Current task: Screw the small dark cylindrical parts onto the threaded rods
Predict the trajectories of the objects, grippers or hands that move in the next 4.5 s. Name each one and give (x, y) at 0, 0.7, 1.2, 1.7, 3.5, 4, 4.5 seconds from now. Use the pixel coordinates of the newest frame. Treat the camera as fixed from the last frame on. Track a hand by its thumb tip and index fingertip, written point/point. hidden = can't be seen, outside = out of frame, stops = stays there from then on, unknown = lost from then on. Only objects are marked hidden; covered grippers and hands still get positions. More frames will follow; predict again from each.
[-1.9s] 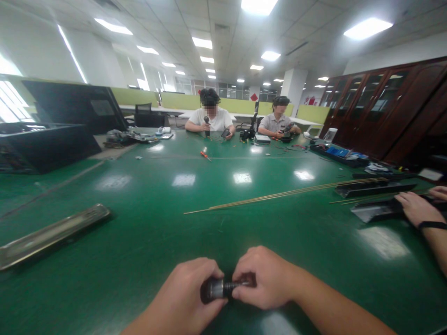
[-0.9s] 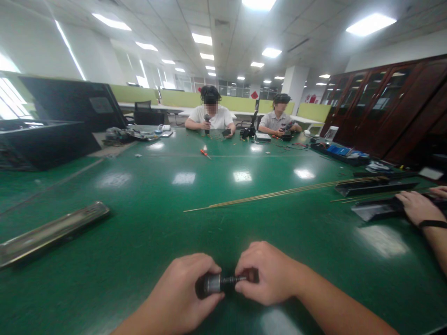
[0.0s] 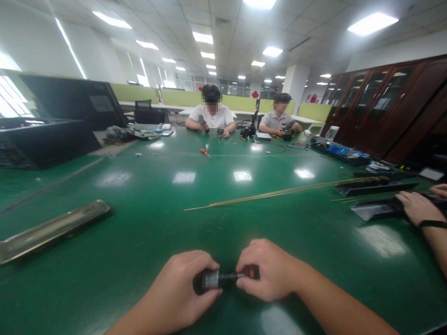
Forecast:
dark cylindrical part with silver band and threaded rod: (210, 279) (209, 278) (207, 276) (206, 273) hidden hidden outside
right hand: (240, 286)/(240, 283) (240, 283)/(241, 281) (241, 283)/(242, 280) (243, 280)/(244, 277) (240, 285)/(239, 279) (239, 284)/(238, 279) (230, 293)/(225, 278)

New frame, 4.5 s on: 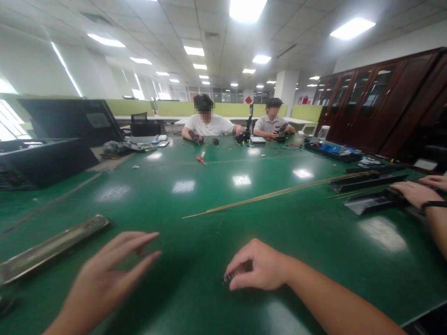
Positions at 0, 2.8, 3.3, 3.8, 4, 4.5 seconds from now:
dark cylindrical part with silver band and threaded rod: (6, 305) hidden hidden (159, 242) (214, 267) (212, 285)
small dark ribbed cylindrical piece: (229, 277) hidden hidden hidden (224, 262) (229, 280)
right hand: (228, 295)/(223, 282) (389, 183)/(390, 190) unknown

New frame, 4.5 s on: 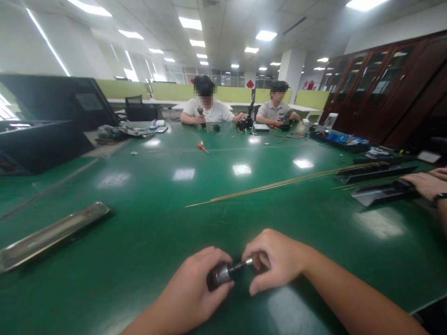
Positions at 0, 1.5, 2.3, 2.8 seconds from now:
small dark ribbed cylindrical piece: (236, 268) (242, 275) (244, 271) (245, 269)
right hand: (251, 304)/(246, 271) (251, 285)/(255, 281) (254, 281)/(256, 279) (255, 278)/(257, 277)

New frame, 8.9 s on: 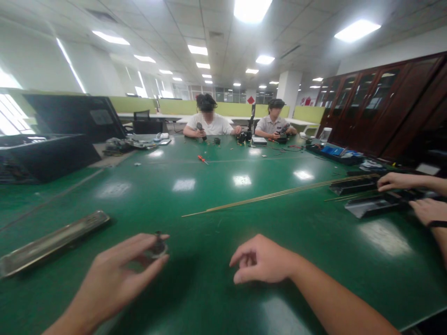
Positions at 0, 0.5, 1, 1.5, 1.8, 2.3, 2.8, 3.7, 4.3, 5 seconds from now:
dark cylindrical part with silver band and threaded rod: (158, 248) (220, 303) (215, 289) (219, 287) (221, 286) (219, 284) (218, 284) (215, 279) (214, 277) (211, 275)
small dark ribbed cylindrical piece: hidden (231, 294) (229, 284) hidden hidden hidden hidden (233, 276) (233, 275) (234, 271)
left hand: (165, 256)/(164, 242) (220, 309)/(237, 306) (216, 300)/(228, 272) (222, 294)/(228, 282) (224, 293)/(230, 281) (221, 290)/(228, 279) (219, 289)/(227, 278) (218, 286)/(225, 275) (217, 282)/(224, 270) (214, 279)/(221, 269)
right hand: (232, 288)/(230, 270) (242, 237)/(235, 261) (235, 268)/(233, 273) (231, 284)/(235, 292) (234, 289)/(235, 293) (235, 288)/(237, 290) (236, 287)/(238, 289) (238, 284)/(241, 285) (240, 283)/(242, 284) (240, 278)/(242, 280)

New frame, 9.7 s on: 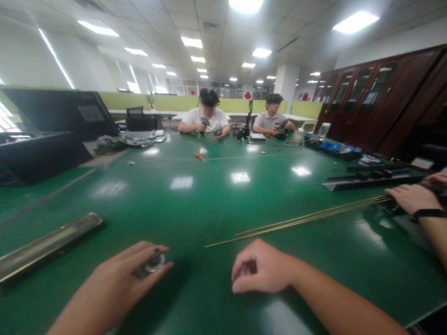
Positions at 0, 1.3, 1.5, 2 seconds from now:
dark cylindrical part with silver band and threaded rod: (153, 262) (223, 303) (222, 299) (220, 296)
left hand: (181, 271)/(181, 260) (227, 314)/(234, 299) (227, 309)/(232, 289) (224, 307)/(227, 294)
right hand: (232, 300)/(232, 286) (241, 330)/(240, 304) (240, 323)/(242, 305) (237, 304)/(245, 302)

